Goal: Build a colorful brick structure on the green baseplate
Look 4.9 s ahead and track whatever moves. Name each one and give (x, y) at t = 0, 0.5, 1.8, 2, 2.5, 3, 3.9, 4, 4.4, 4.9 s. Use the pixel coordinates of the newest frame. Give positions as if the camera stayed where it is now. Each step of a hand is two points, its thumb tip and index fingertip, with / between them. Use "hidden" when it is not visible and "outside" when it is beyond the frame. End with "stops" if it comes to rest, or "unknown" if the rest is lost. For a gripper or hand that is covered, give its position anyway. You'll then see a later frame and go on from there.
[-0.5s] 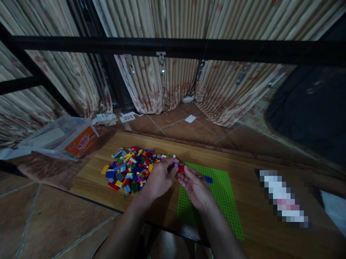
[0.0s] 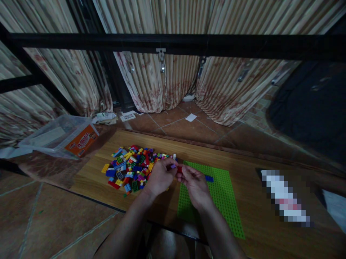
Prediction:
red brick: (180, 170) (195, 165) (229, 172) (226, 174) (228, 181) (217, 185) stops
green baseplate: (210, 198) (210, 198) (211, 196) (216, 196) stops
left hand: (177, 169)/(181, 167) (166, 167)/(172, 165) (194, 180)/(198, 171) (198, 179)/(202, 171) (199, 179)/(201, 168) (211, 190)/(215, 183) (215, 188)/(214, 188) (214, 187)/(213, 188) (216, 187)/(217, 188) (212, 187)/(215, 191)
right hand: (182, 167)/(178, 166) (197, 165)/(196, 162) (227, 173)/(227, 169) (225, 175)/(223, 171) (232, 184)/(226, 179) (225, 187)/(218, 177) (223, 182)/(218, 185) stops

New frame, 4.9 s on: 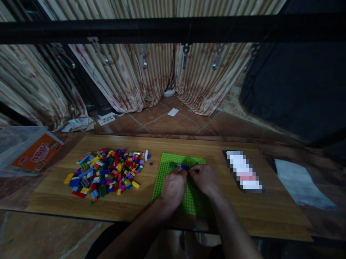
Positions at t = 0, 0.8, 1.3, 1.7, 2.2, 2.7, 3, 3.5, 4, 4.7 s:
short yellow brick: hidden hidden hidden hidden hidden hidden hidden (145, 173) (142, 165) (154, 167)
left hand: (183, 177)/(186, 179) (183, 174)/(187, 174) (183, 173)/(188, 173) (184, 174)/(188, 174) (177, 170)/(180, 171) (124, 167)/(122, 161) (120, 166)/(124, 163) (147, 170)/(150, 164) (136, 164)/(143, 153) (153, 169)/(153, 167)
right hand: (192, 170)/(188, 173) (192, 172)/(189, 175) (192, 173)/(188, 176) (191, 174)/(188, 176) (194, 168)/(195, 169) (194, 162)/(195, 163) (190, 162)/(192, 163) (149, 171)/(146, 167) (145, 169)/(143, 169) (161, 169)/(159, 166)

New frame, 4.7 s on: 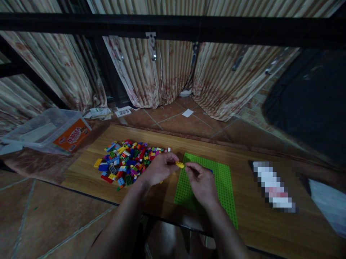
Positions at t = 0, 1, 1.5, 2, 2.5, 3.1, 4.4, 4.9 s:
short yellow brick: (180, 165) (193, 172) (193, 172) hidden hidden (192, 173) stops
left hand: (180, 167)/(179, 165) (190, 177)/(191, 169) (189, 176)/(193, 166) (188, 175)/(194, 177) (189, 175)/(192, 180) (183, 172)/(190, 165) (196, 182)/(194, 167) (198, 184)/(194, 167)
right hand: (188, 168)/(184, 165) (202, 172)/(198, 174) (198, 172)/(195, 175) (198, 172)/(195, 175) (198, 172)/(195, 176) (209, 163)/(205, 167) (207, 174)/(207, 169) (207, 174)/(206, 171)

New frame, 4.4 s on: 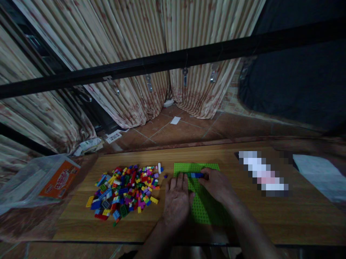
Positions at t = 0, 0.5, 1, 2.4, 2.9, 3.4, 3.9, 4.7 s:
gray brick: hidden hidden hidden hidden hidden hidden (178, 196) (187, 190)
left hand: (191, 192)/(186, 176) (194, 193)/(186, 177) (195, 194)/(190, 181) (198, 205)/(192, 186) (96, 219)/(107, 204) (104, 206)/(109, 199) (183, 198)/(181, 187) (178, 195)/(181, 185)
right hand: (201, 179)/(200, 174) (201, 180)/(199, 176) (202, 179)/(200, 175) (201, 176)/(201, 173) (201, 177)/(202, 174) (204, 174)/(205, 173) (186, 201)/(180, 187) (189, 196)/(184, 188)

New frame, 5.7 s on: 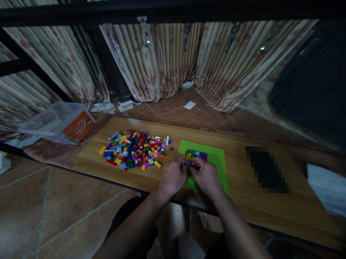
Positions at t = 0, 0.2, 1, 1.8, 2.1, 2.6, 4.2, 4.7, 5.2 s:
left hand: (183, 166)/(187, 158) (184, 169)/(191, 164) (184, 170)/(192, 167) (184, 170)/(190, 162) stops
right hand: (191, 167)/(188, 162) (191, 167)/(188, 162) (190, 165)/(185, 163) (193, 168)/(185, 164) (193, 167)/(186, 164) (219, 163)/(213, 160) unknown

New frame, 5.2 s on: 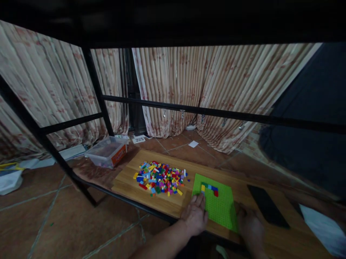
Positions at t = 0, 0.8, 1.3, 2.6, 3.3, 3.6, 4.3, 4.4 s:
long yellow brick: (136, 176) (136, 176) (136, 176) hidden (190, 199) (206, 196) stops
left hand: (209, 214)/(206, 198) (208, 212)/(206, 197) (169, 196)/(172, 186) (135, 179)/(138, 172) (191, 204)/(190, 195) (206, 201)/(209, 193) (204, 195)/(207, 193) (204, 194)/(207, 192)

